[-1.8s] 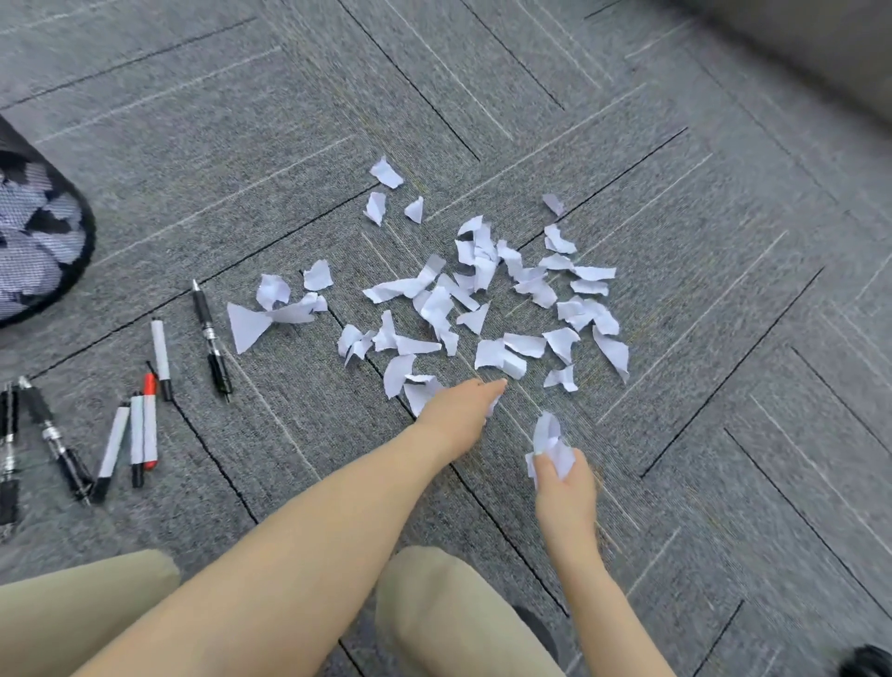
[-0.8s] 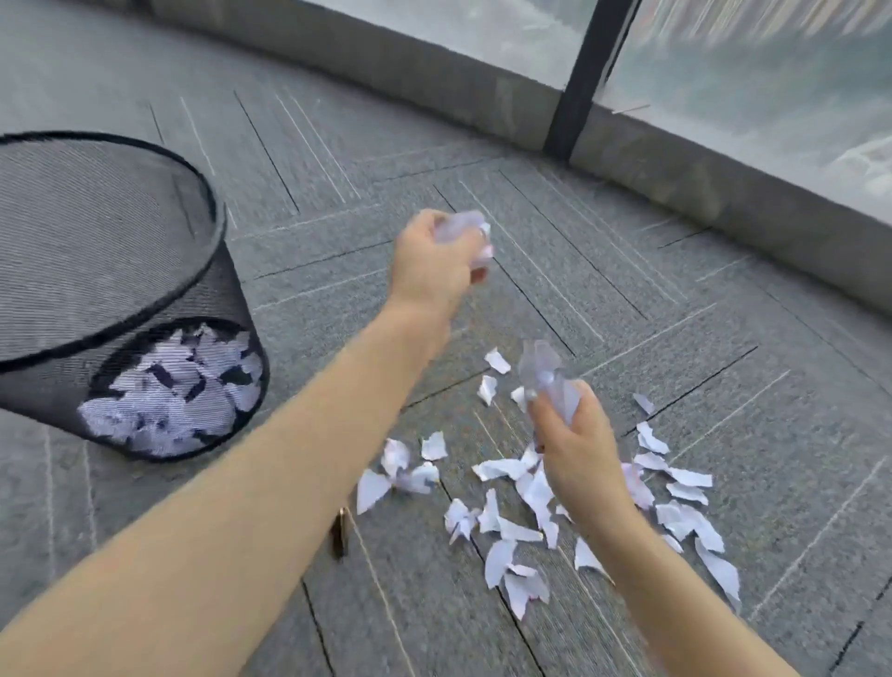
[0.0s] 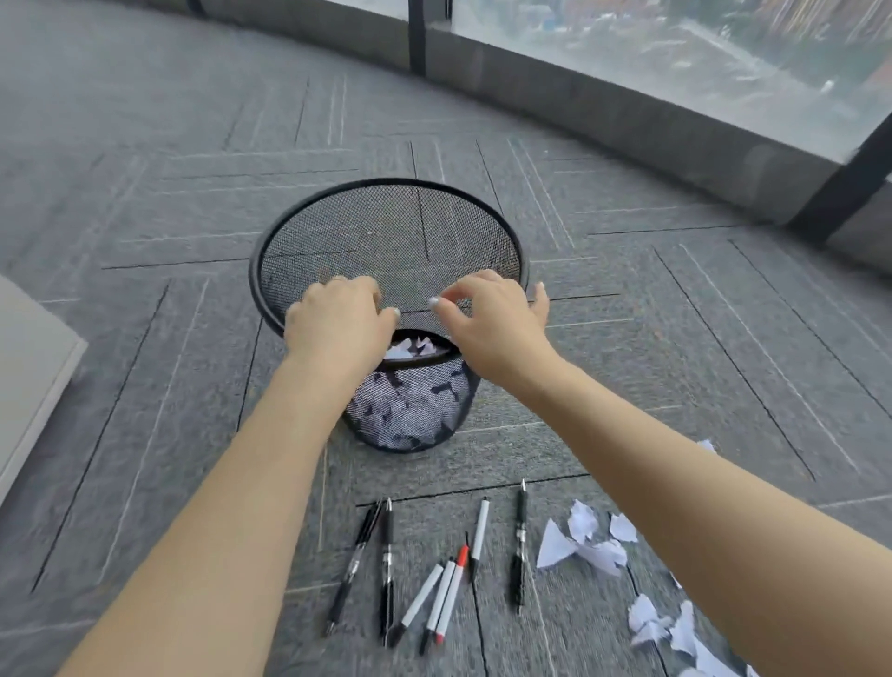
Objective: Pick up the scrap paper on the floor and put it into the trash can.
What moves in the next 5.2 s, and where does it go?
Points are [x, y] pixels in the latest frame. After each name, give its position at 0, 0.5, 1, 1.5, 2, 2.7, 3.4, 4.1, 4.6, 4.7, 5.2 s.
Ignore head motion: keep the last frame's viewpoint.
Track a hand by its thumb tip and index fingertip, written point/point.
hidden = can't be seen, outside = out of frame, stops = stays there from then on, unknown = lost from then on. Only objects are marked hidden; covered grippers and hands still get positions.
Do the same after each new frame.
bunch of white paper scraps: [560, 540] [560, 540] [560, 540] [589, 522] [592, 527] [553, 558] [672, 636] [659, 646] [649, 644] [647, 642] [659, 633]
bunch of white paper scraps: [610, 550] [610, 550] [610, 550] [621, 542] [622, 546] [603, 572] outside outside outside stops
left hand: [393, 304]/[369, 291] [648, 437]/[655, 427] [603, 587]/[617, 503] [602, 541]/[600, 498] [591, 526]/[595, 532] [551, 540]/[559, 540] [678, 626]/[681, 632] [650, 633]/[657, 628] [625, 605]/[639, 624] [622, 606]/[639, 624] [634, 600]/[648, 616]
right hand: [436, 289]/[439, 296] [653, 487]/[638, 477] [706, 607]/[702, 594] [617, 541]/[621, 522] [632, 540]/[623, 544] [619, 578]/[614, 575] outside outside outside outside outside/[703, 662]

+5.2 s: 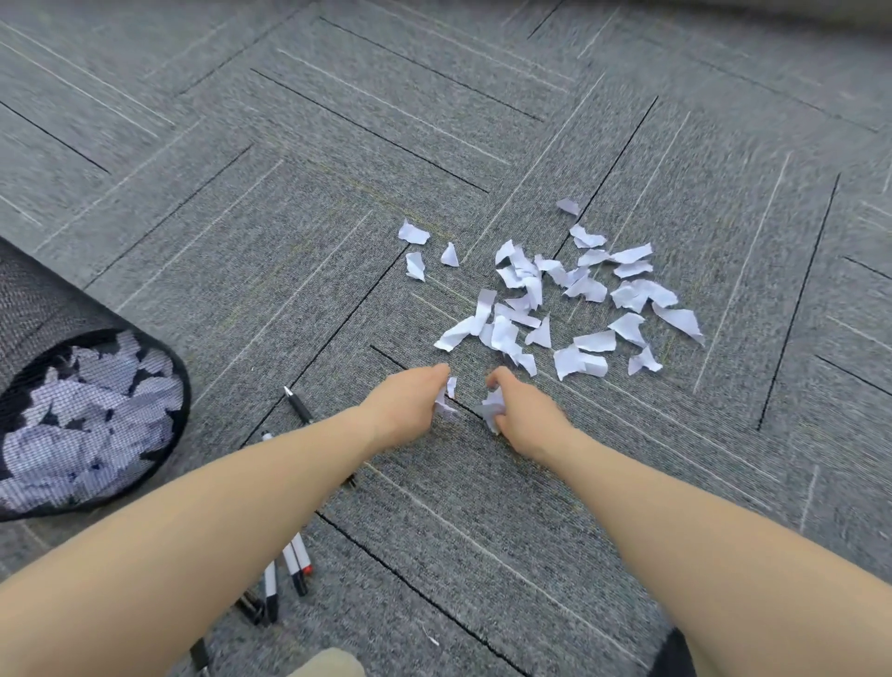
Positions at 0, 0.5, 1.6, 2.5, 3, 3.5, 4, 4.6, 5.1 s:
bunch of white paper scraps: [446, 398] [450, 400] hidden outside hidden hidden hidden hidden hidden
bunch of white paper scraps: [492, 406] [491, 405] [499, 398] outside hidden hidden hidden hidden hidden
bunch of white paper scraps: [500, 332] [500, 332] [500, 332] [500, 332] [500, 332] [500, 332] [508, 331] [529, 334] [528, 347]
bunch of white paper scraps: [580, 362] [580, 362] [580, 362] [580, 362] [580, 362] [580, 362] [579, 357] [564, 356] [642, 350]
left hand: [421, 393]/[433, 395] [414, 392]/[446, 382] [441, 404]/[457, 402] outside unknown
right hand: [504, 410]/[489, 384] [507, 402]/[503, 413] [499, 397]/[501, 410] outside outside [619, 247]/[618, 250] [566, 363]/[589, 318] [577, 350]/[570, 354] [647, 352]/[651, 355]

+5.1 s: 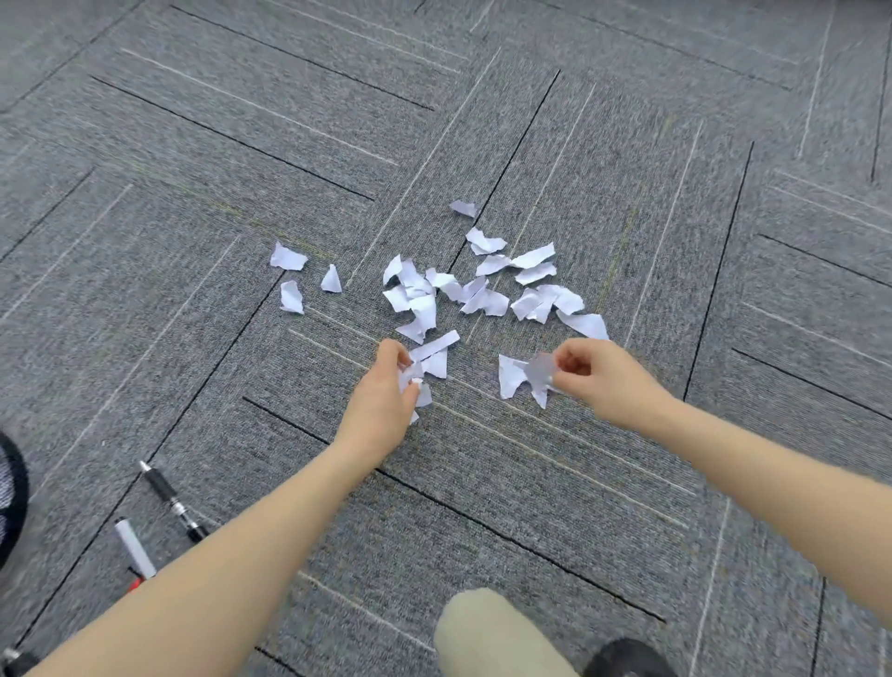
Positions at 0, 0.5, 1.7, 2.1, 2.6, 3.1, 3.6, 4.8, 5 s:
bunch of white paper scraps: [415, 382] [415, 400] [445, 387] [443, 356] [452, 351] [469, 381] [478, 371] [415, 428] [417, 425]
bunch of white paper scraps: [537, 374] [545, 384] [551, 383] [509, 369] [510, 375] [551, 407] [545, 425] [567, 308] [549, 302]
left hand: [415, 379]/[410, 362] [430, 400]/[416, 359] [445, 375]/[430, 383] [450, 342]/[431, 328] [447, 335]/[436, 322] [479, 364]/[471, 369] [474, 364]/[463, 341] [422, 414]/[396, 416] [421, 408]/[396, 413]
right hand: [544, 374]/[548, 377] [548, 386]/[556, 363] [548, 369]/[541, 377] [515, 364]/[511, 346] [514, 365]/[507, 353] [548, 396]/[551, 395] [550, 419]/[549, 426] [566, 302]/[582, 270] [549, 298]/[554, 280]

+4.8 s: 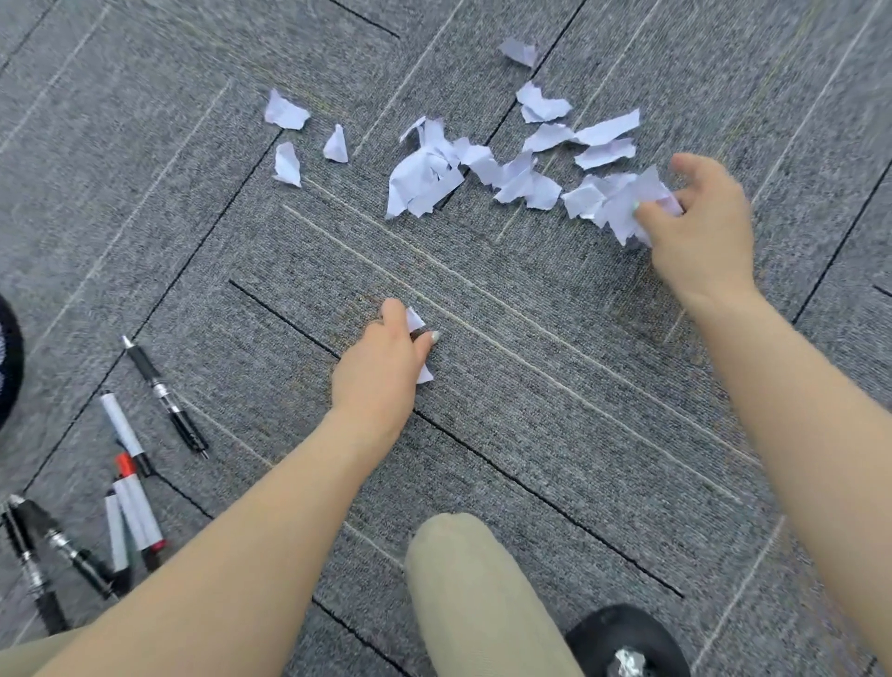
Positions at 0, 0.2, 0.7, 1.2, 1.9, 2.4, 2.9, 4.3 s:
bunch of white paper scraps: [418, 339] [421, 337] [416, 330] [247, 254] outside hidden hidden hidden
bunch of white paper scraps: [640, 204] [616, 196] [594, 194] [466, 134] hidden hidden hidden hidden
bunch of white paper scraps: [424, 179] [424, 179] [424, 179] [424, 179] [424, 179] [424, 179] [424, 179] [461, 195]
bunch of white paper scraps: hidden hidden hidden hidden hidden hidden [375, 161] [552, 209]
left hand: [429, 324]/[399, 324] [428, 318]/[399, 320] [392, 322]/[395, 319] [277, 167]/[249, 218] outside outside outside [446, 177]/[448, 183]
right hand: [641, 196]/[673, 151] [617, 191]/[629, 166] [616, 185]/[617, 195] [455, 122]/[450, 134] unknown

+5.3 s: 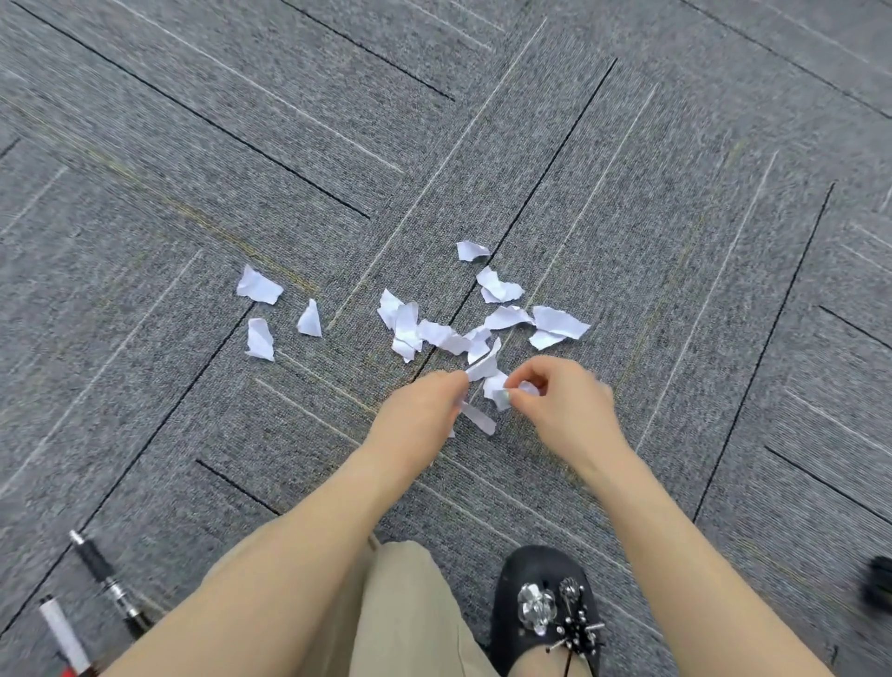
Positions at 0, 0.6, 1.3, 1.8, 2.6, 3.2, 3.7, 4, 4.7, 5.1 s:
bunch of white paper scraps: [471, 398] [514, 382] [526, 394] [468, 330] [194, 340] hidden hidden hidden hidden hidden
bunch of white paper scraps: [505, 391] [557, 324] [561, 341] [546, 311] [455, 301] hidden hidden hidden hidden hidden
small bunch of white paper scraps: [259, 339] [259, 339] [259, 339] [259, 339] [259, 339] [259, 339] [259, 339] [259, 339] [261, 330] [302, 308]
small bunch of white paper scraps: [404, 328] [404, 328] [404, 328] [404, 328] [404, 328] [404, 328] [404, 328] [404, 328] [438, 324] [407, 320]
left hand: [455, 393]/[454, 398] [514, 379]/[500, 373] [524, 399]/[513, 370] [462, 328]/[464, 336] [238, 313]/[246, 330] unknown
right hand: [508, 385]/[505, 390] [553, 329]/[557, 299] [556, 340]/[554, 347] [537, 308]/[534, 311] [477, 292]/[467, 281] unknown

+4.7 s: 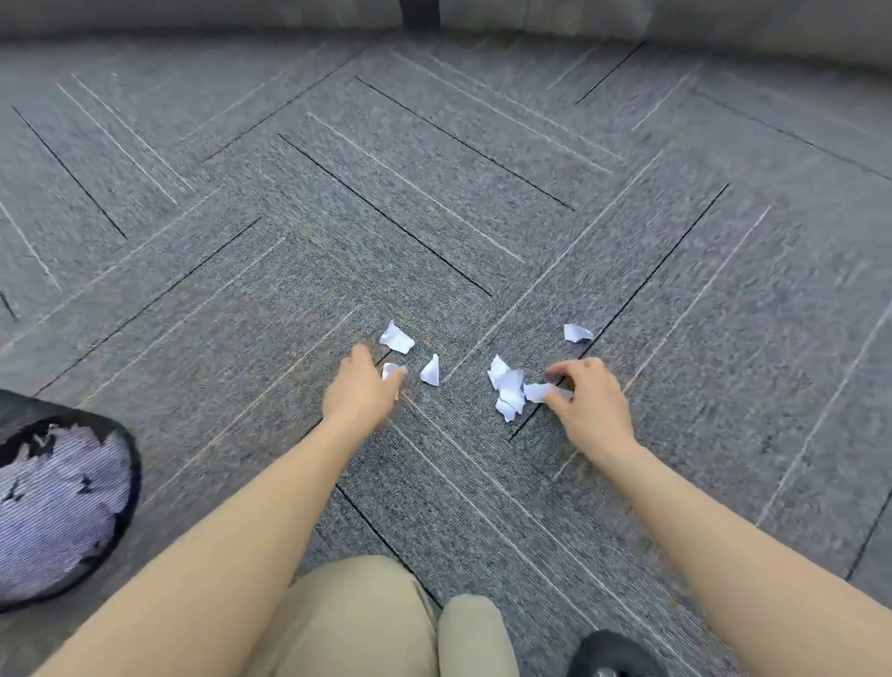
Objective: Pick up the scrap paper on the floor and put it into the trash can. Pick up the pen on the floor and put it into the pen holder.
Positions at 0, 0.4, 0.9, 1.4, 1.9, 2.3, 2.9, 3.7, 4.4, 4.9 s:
small bunch of white paper scraps: [392, 373] [427, 360] [448, 371] [439, 363] [395, 341] [393, 345] [456, 338] [392, 363] outside hidden
small bunch of white paper scraps: [538, 392] [513, 384] [501, 385] [490, 394] [487, 395] [490, 398] [574, 341] [525, 334] outside hidden
left hand: [399, 365]/[368, 357] [427, 353]/[421, 369] [448, 367]/[442, 372] [435, 358]/[435, 366] [406, 343]/[380, 320] [394, 339]/[387, 340] [457, 330]/[452, 335] [385, 352]/[380, 358] outside outside
right hand: [547, 386]/[550, 368] [520, 382]/[533, 401] [503, 393]/[498, 369] [499, 392]/[491, 390] [495, 398]/[489, 405] [494, 393]/[485, 382] [567, 336]/[561, 336] [515, 323]/[518, 345] outside outside

